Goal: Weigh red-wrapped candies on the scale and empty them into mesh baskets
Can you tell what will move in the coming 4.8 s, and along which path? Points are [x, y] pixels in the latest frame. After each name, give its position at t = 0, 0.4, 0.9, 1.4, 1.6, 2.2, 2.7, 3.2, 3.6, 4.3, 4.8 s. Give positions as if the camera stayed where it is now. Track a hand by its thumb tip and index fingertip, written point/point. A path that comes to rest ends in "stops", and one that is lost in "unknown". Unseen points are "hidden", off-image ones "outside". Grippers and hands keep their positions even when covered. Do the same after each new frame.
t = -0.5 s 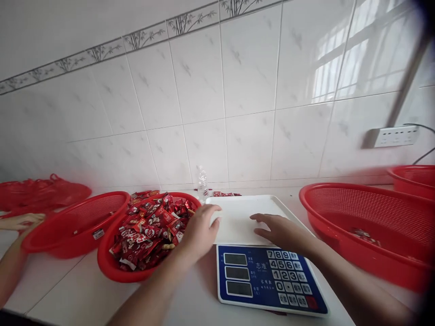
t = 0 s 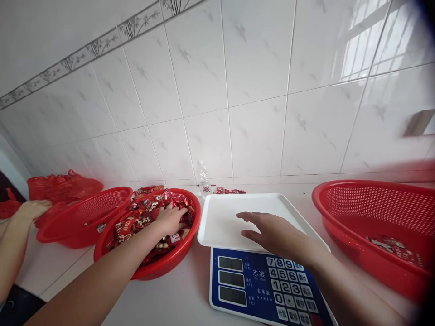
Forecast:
small orange-red candy: hidden [184, 208] [203, 192] [252, 214] [261, 219] [260, 219] [260, 219] [260, 219] [260, 219] [260, 219] hidden
small dark red candy: hidden hidden [193, 187] [237, 198] [240, 216] [239, 219] [239, 219] [239, 219] [239, 219] hidden hidden
bunch of red snack packets: hidden hidden hidden hidden hidden hidden hidden [177, 202] [182, 198] [241, 220] [236, 219]
left hand: [185, 225]/[187, 216] [176, 206]/[177, 206] [195, 192]/[195, 192] [246, 205]/[242, 197] [247, 222]/[243, 205] [186, 207]/[189, 205] [194, 224]/[192, 211] [183, 198]/[177, 200] [192, 183]/[186, 188] [244, 212]/[243, 203] [231, 208]/[237, 193]
right hand: [244, 231]/[237, 216] [261, 225]/[253, 211] [241, 233]/[237, 236] [267, 208]/[262, 206] [262, 220]/[253, 211] [260, 228]/[249, 217] [260, 231]/[248, 216] [263, 228]/[252, 213] [265, 229]/[253, 213] [258, 230]/[248, 207] [255, 230]/[244, 214]

